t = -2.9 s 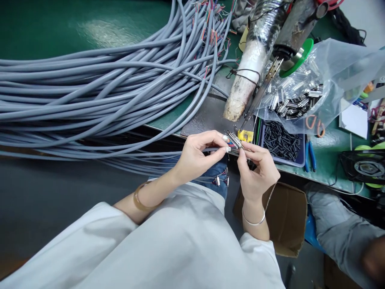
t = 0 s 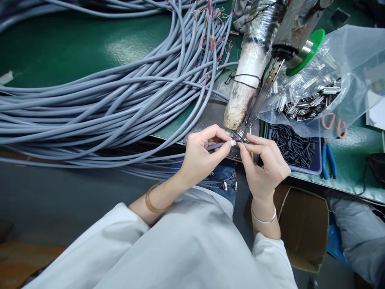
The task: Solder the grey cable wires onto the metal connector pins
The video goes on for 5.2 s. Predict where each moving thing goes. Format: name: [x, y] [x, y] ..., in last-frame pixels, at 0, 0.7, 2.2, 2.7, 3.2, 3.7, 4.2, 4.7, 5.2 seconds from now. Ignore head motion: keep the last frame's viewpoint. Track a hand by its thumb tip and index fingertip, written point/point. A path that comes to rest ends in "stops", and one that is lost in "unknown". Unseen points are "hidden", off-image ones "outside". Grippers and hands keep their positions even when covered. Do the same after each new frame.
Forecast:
grey cable: [215, 146] [219, 151] [220, 147] [217, 146] [220, 148] [217, 160] [211, 174] [190, 200] [190, 200]
metal D-sub connector: [239, 136] [240, 143] [242, 139] [242, 137] [241, 139] [239, 152] [239, 171] [214, 199] [214, 199]
grey cable: hidden hidden hidden hidden hidden hidden hidden [195, 103] [184, 106]
thin solder wire: [251, 127] [280, 149] [260, 132] [260, 130] [260, 132] [265, 138] [268, 143] [273, 165] [287, 167]
left hand: [236, 144]/[231, 145] [234, 151]/[229, 150] [235, 147]/[231, 148] [236, 144]/[230, 146] [236, 147]/[231, 149] [238, 157]/[238, 152] [234, 168]/[239, 172] [220, 165]/[225, 165] [186, 112]/[181, 100]
right hand: [242, 146]/[242, 149] [279, 169]/[282, 167] [244, 151]/[245, 154] [245, 149]/[246, 154] [245, 152]/[246, 157] [248, 156]/[250, 159] [251, 158]/[254, 160] [274, 187]/[297, 183] [264, 194]/[269, 203]

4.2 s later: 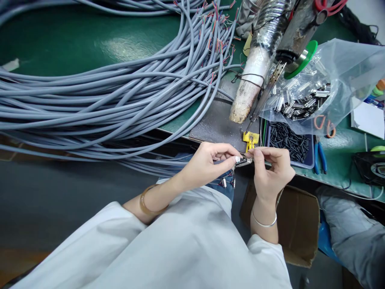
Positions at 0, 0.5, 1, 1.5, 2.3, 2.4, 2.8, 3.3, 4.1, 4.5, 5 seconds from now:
grey cable: [219, 162] [198, 187] [198, 187] hidden hidden hidden hidden hidden hidden hidden hidden
metal D-sub connector: [243, 161] [219, 188] [219, 188] hidden hidden hidden hidden hidden hidden hidden hidden
grey cable: hidden [204, 98] [194, 100] [240, 203] [220, 157] [224, 152] [223, 154] [225, 154] [228, 156] [227, 156] [226, 160]
metal D-sub connector: hidden hidden hidden hidden [300, 131] [269, 157] [242, 156] [241, 157] [255, 151] [250, 152] [252, 147]
thin solder wire: [269, 136] [275, 153] [286, 155] [286, 150] [286, 144] [286, 143] [266, 140] [265, 140] hidden hidden hidden
left hand: [238, 159]/[242, 163] [225, 156]/[229, 157] [194, 107]/[189, 95] [246, 214]/[246, 212] [232, 148]/[235, 146] [238, 154]/[241, 145] [240, 159]/[237, 151] [242, 159]/[236, 154] [242, 161]/[235, 158] [238, 160]/[232, 158] [239, 164]/[232, 162]
right hand: [253, 151]/[256, 152] [275, 173]/[297, 165] [266, 180]/[271, 187] [302, 115]/[302, 115] [302, 141]/[308, 147] [279, 162]/[288, 168] [248, 164]/[253, 167] [247, 159]/[251, 165] [257, 163]/[258, 164] [252, 164]/[254, 166] [249, 158]/[249, 153]

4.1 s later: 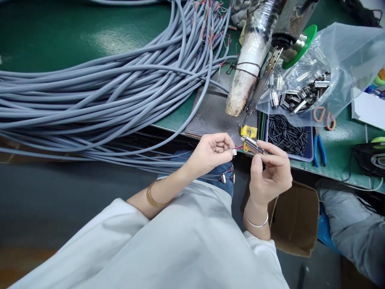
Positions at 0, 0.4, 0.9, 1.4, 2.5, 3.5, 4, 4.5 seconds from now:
grey cable: [225, 151] [224, 150] [223, 154] [224, 155] [219, 141] [224, 134] stops
metal D-sub connector: [253, 144] [248, 146] [249, 141] [248, 143] [244, 140] [244, 130] stops
left hand: [240, 155]/[232, 153] [236, 154]/[229, 153] [236, 159]/[230, 157] [237, 158]/[234, 158] [235, 143]/[229, 140] [242, 131]/[232, 132] [241, 135]/[232, 135] [239, 133]/[233, 133]
right hand: [255, 157]/[256, 157] [250, 158]/[252, 160] [247, 152]/[246, 147] [242, 156]/[240, 153] [244, 151]/[246, 153] [243, 141]/[245, 143] [244, 143]/[245, 146] [243, 141]/[243, 142]

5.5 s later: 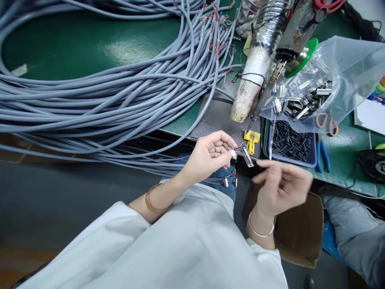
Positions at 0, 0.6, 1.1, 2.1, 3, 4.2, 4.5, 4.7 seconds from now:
grey cable: [224, 153] [224, 160] [226, 160] [223, 150] [227, 141] [226, 144] [225, 149] [226, 152]
metal D-sub connector: [247, 157] [242, 151] [243, 148] [243, 142] [248, 134] [246, 138] [243, 149] [247, 153]
thin solder wire: [272, 143] [262, 138] [263, 144] hidden hidden hidden [267, 135] [275, 138]
left hand: [236, 156]/[234, 148] [236, 159]/[240, 159] [243, 162]/[245, 160] [242, 146]/[231, 146] [243, 137]/[236, 137] [240, 143]/[238, 142] [238, 148]/[235, 144] [239, 152]/[235, 149]
right hand: [269, 165]/[270, 166] [245, 156]/[244, 159] [241, 166]/[240, 166] [245, 154]/[247, 152] [249, 146]/[250, 144] [246, 150]/[248, 151] [248, 155]/[250, 158] [264, 158]/[265, 153]

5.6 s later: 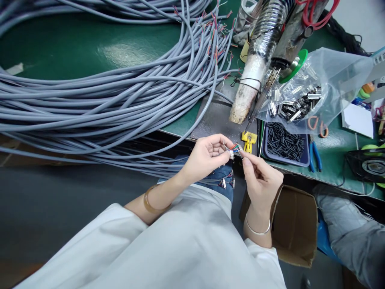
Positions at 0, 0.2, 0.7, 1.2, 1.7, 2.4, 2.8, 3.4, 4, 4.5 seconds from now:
grey cable: [221, 153] [222, 153] [222, 153] [221, 155] [221, 151] [224, 159] [222, 153] [224, 146] [227, 141] [226, 144]
metal D-sub connector: [241, 150] [242, 152] [241, 150] [242, 150] [237, 154] [243, 151] [239, 146] [241, 139] [244, 133] [244, 137]
left hand: [236, 157]/[234, 150] [236, 157]/[234, 150] [234, 156]/[233, 148] [235, 158]/[236, 153] [239, 154]/[230, 151] [240, 161]/[234, 158] [237, 154]/[231, 151] [239, 146]/[233, 143] [240, 139]/[237, 138] [243, 141]/[237, 140]
right hand: [243, 161]/[238, 154] [242, 161]/[240, 150] [233, 163]/[229, 149] [241, 152]/[239, 150] [246, 155]/[244, 152] [246, 157]/[245, 148] [269, 161]/[276, 152] [244, 152]/[246, 154] [247, 145]/[249, 147] [248, 148]/[248, 152]

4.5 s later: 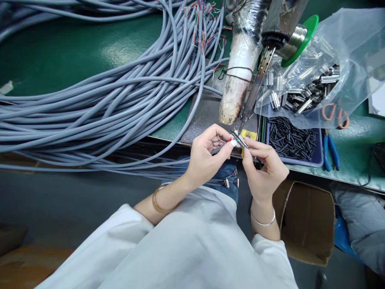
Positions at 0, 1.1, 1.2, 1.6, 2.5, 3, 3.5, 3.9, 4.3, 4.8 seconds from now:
grey cable: [219, 148] [218, 148] [218, 147] [218, 145] [218, 147] [218, 142] [216, 154] [212, 171] [216, 163] [218, 164]
metal D-sub connector: [239, 139] [237, 137] [237, 137] [238, 134] [238, 137] [239, 133] [239, 145] [237, 158] [241, 166] [235, 157]
thin solder wire: hidden hidden hidden hidden hidden hidden hidden [261, 136] [267, 141] [259, 139]
left hand: [238, 144]/[231, 143] [234, 145]/[227, 142] [235, 144]/[227, 141] [234, 142]/[230, 140] [235, 144]/[232, 144] [235, 141]/[231, 141] [233, 152]/[233, 146] [231, 171]/[239, 176] [234, 164]/[233, 160] [230, 170]/[231, 161]
right hand: [245, 151]/[245, 155] [242, 151]/[242, 155] [242, 150]/[243, 153] [244, 148]/[244, 149] [243, 149]/[242, 154] [242, 146]/[242, 148] [240, 156]/[241, 161] [243, 160]/[247, 167] [256, 167]/[255, 160] [243, 161]/[239, 160]

